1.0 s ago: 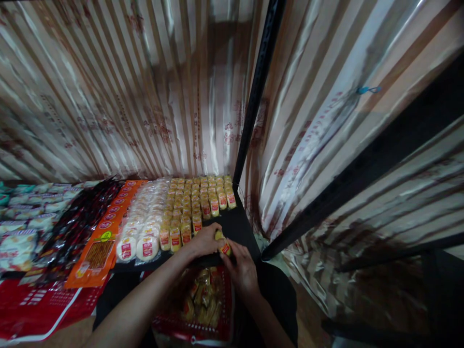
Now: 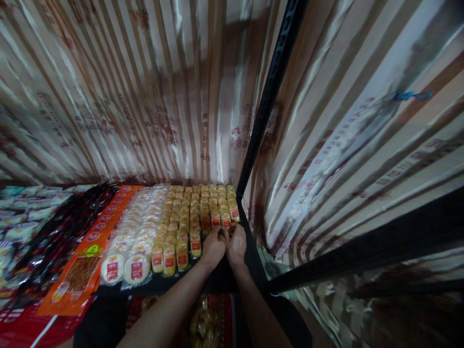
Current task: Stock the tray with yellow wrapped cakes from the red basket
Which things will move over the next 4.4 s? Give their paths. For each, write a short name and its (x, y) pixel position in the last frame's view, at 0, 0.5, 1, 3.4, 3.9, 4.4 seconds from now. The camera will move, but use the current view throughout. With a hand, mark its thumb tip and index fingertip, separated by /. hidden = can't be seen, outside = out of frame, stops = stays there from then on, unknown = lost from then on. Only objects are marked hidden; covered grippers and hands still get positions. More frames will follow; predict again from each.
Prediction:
yellow wrapped cake with red label: hidden hidden hidden (181, 321) (192, 319) (202, 308)
left hand: (221, 237)/(224, 227) (222, 238)/(226, 225) (224, 239)/(228, 227) (166, 339)/(178, 316) (176, 337)/(188, 308) (196, 314)/(206, 301)

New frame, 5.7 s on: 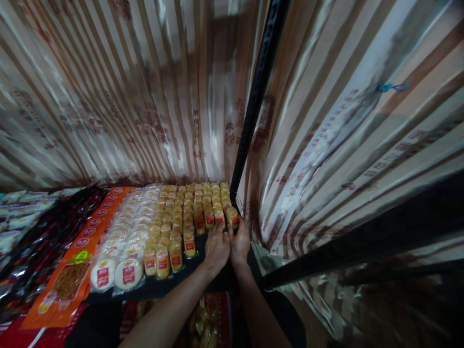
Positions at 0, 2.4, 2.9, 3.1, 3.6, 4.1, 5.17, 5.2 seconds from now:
yellow wrapped cake with red label: hidden hidden hidden hidden (176, 324) (194, 316) (232, 190) (233, 189)
left hand: (224, 233)/(224, 222) (173, 315)/(174, 324) unknown
right hand: (233, 224)/(238, 216) (179, 324)/(176, 326) unknown

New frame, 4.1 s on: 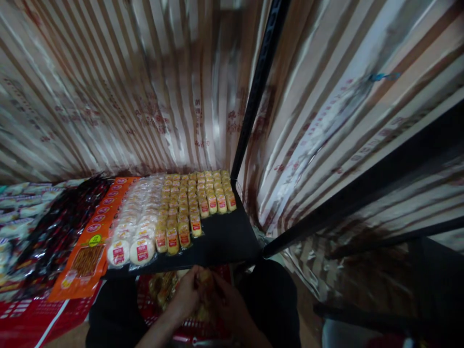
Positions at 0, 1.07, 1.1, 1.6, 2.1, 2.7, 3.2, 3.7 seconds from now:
yellow wrapped cake with red label: (205, 281) (233, 177) (234, 177) (237, 176) (237, 178) (236, 181) (234, 183) (232, 182)
left hand: (204, 283)/(208, 277) (231, 172)/(230, 168) (233, 172)/(232, 168) (236, 174)/(238, 170) (236, 176)/(237, 175) (233, 177)/(236, 178) (232, 175)/(234, 176) (238, 190)/(244, 184)
right hand: (210, 289)/(205, 271) (233, 195)/(234, 190) (233, 195)/(233, 190) (233, 194)/(234, 191) (231, 188)/(232, 187) (237, 190)/(233, 188) (238, 192)/(233, 190) (238, 198)/(234, 190)

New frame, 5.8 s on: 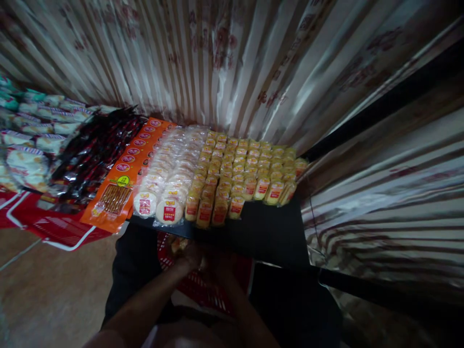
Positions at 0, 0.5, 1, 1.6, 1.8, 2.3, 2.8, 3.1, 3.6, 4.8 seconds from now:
yellow wrapped cake with red label: hidden (205, 261) (221, 266) (239, 272) (245, 271) (252, 280) (266, 255) (290, 222) (307, 179) (308, 168)

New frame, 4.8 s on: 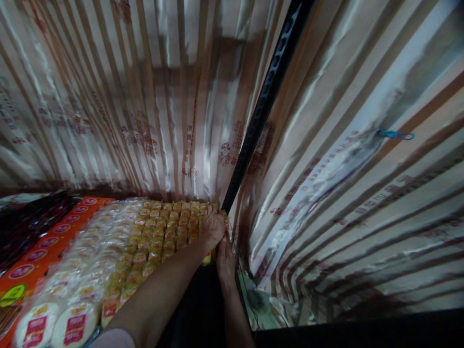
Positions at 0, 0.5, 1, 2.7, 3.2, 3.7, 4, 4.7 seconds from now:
yellow wrapped cake with red label: hidden hidden hidden hidden hidden outside outside (205, 323)
left hand: (224, 218)/(229, 220) (222, 278)/(231, 269) outside unknown

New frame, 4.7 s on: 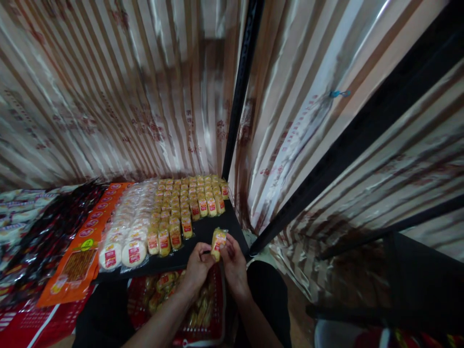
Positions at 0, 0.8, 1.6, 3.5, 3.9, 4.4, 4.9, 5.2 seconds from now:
yellow wrapped cake with red label: (218, 244) (223, 191) hidden (226, 194) stops
yellow wrapped cake with red label: hidden hidden hidden hidden hidden hidden (153, 289) (160, 295)
left hand: (218, 254)/(212, 250) (217, 188)/(217, 181) unknown
right hand: (222, 244)/(225, 232) (221, 217)/(222, 206) (218, 220)/(216, 209) unknown

